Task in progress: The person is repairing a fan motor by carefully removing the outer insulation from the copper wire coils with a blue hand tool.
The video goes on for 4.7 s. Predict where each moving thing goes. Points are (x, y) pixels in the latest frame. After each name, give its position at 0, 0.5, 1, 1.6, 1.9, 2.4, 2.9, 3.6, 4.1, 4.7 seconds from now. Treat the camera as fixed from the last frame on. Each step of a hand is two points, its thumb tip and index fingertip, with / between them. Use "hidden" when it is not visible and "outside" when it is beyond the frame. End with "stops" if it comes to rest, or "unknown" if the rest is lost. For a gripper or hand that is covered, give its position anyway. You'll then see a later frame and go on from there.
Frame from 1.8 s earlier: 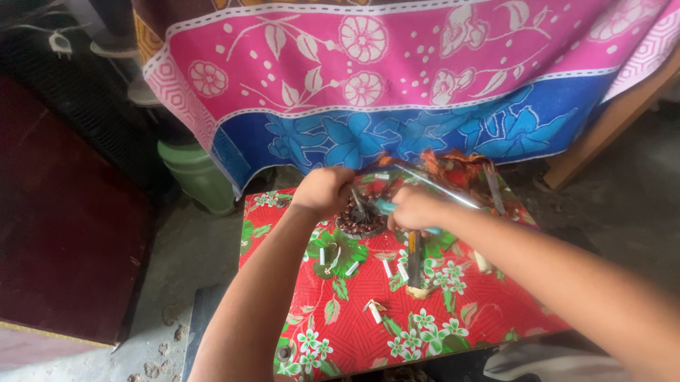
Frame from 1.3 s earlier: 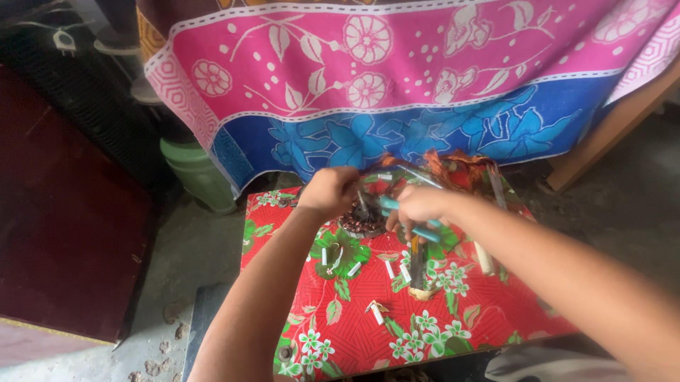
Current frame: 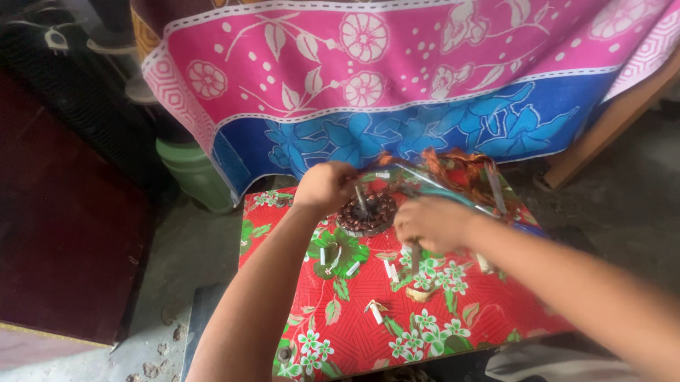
yellow and black utility knife: (412, 256) (386, 199) (376, 205) (381, 202) (378, 199) (381, 197) (380, 196) (382, 194) (381, 188) (387, 192)
right hand: (419, 246)/(416, 247) (395, 203)/(393, 200) (389, 208)/(390, 210) (399, 209)/(392, 195) (391, 209)/(389, 204) (398, 205)/(383, 191) (404, 207)/(386, 192) (404, 204)/(386, 191) (399, 197)/(384, 189) (393, 191)/(390, 192)

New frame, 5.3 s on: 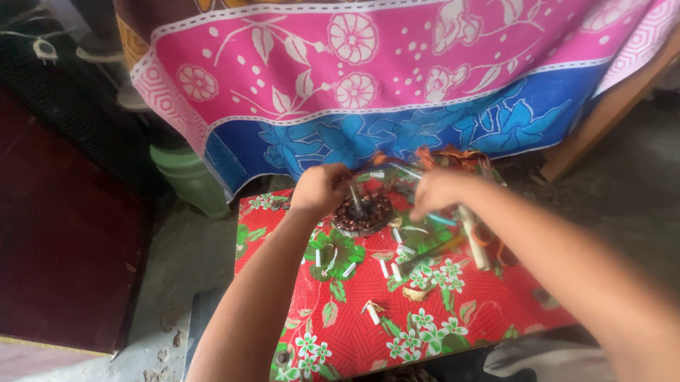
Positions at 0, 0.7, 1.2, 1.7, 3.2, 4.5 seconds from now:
teal-handled pliers: (438, 219) (410, 193) (393, 190) (388, 199) (395, 190) (395, 203)
right hand: (418, 226)/(419, 226) (432, 207)/(429, 196) (413, 196)/(411, 189) (413, 218)/(412, 210) (420, 195)/(418, 196) (424, 216)/(400, 221)

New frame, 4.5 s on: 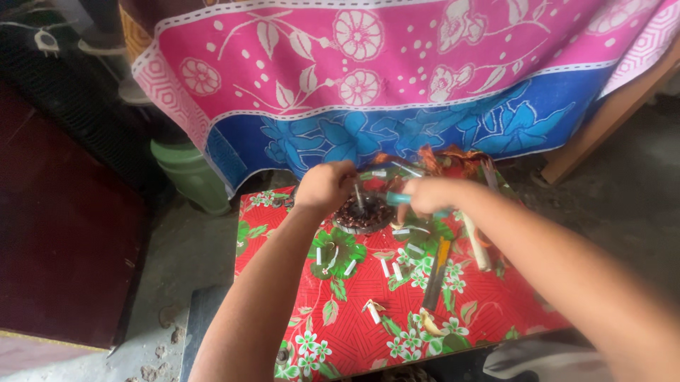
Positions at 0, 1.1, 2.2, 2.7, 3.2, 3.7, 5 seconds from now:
teal-handled pliers: (399, 199) (397, 199) (389, 188) (395, 208) (395, 209) (396, 193) (372, 214)
left hand: (353, 180)/(353, 174) (356, 179)/(353, 174) (355, 176)/(353, 173) (355, 176)/(354, 172) (376, 202)/(383, 189) (378, 201)/(372, 188) (360, 180)/(358, 174)
right hand: (425, 213)/(401, 217) (417, 216)/(398, 221) (412, 195)/(416, 195) (417, 224)/(404, 229) (414, 216)/(392, 210) (418, 203)/(414, 198) (387, 221)/(369, 215)

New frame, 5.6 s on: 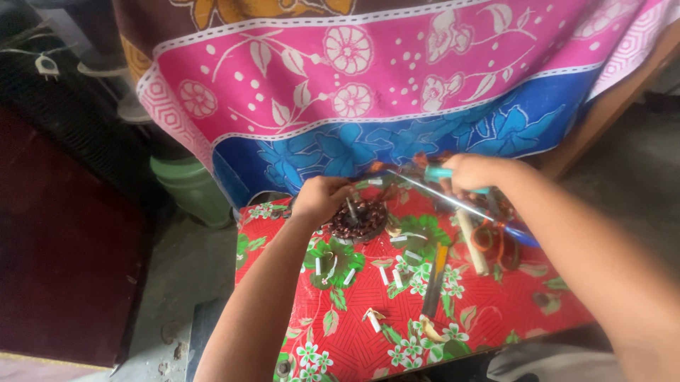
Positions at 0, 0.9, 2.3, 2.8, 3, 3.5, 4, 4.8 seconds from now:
teal-handled pliers: (438, 174) (426, 224) (390, 218) (413, 207) (425, 201) stops
left hand: (352, 190)/(349, 183) (364, 208)/(357, 201) (360, 221)/(342, 200) (358, 225)/(349, 220) (362, 232)/(353, 221) (353, 233)/(359, 197) (357, 238)/(359, 194) (360, 246)/(354, 189)
right hand: (458, 196)/(446, 191) (450, 231)/(446, 235) (419, 223)/(418, 221) (410, 224)/(404, 211) (374, 240)/(372, 226) (371, 235)/(377, 233) (374, 233)/(382, 231) (373, 230)/(371, 220)

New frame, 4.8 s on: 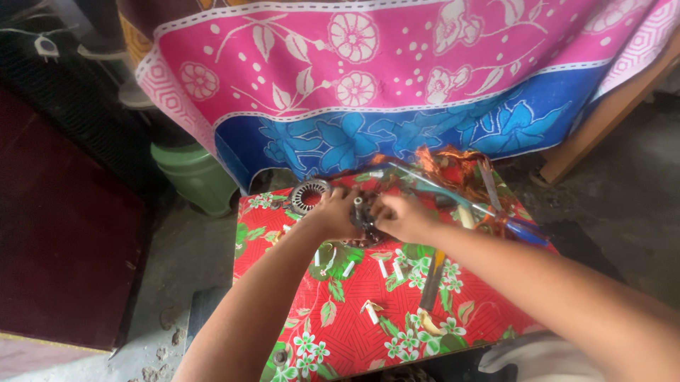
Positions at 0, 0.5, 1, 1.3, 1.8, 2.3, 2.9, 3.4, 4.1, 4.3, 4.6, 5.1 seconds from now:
left hand: (363, 240)/(358, 183) (369, 253)/(357, 182) (374, 252)/(354, 181) (377, 246)/(352, 182) (372, 258)/(349, 182) (374, 249)/(349, 179) (353, 215)/(344, 213) (361, 223)/(369, 219) (359, 229)/(368, 216) (362, 227)/(362, 215) (363, 225)/(365, 214) (368, 230)/(365, 221)
right hand: (376, 224)/(375, 214) (373, 213)/(373, 206) (412, 227)/(402, 220) (367, 231)/(375, 223) (369, 220)/(377, 218) (377, 225)/(373, 214) (375, 230)/(375, 226) (373, 225)/(368, 220) (381, 231)/(374, 219) (369, 230)/(372, 221) (371, 226)/(376, 217) (374, 220)/(373, 212)

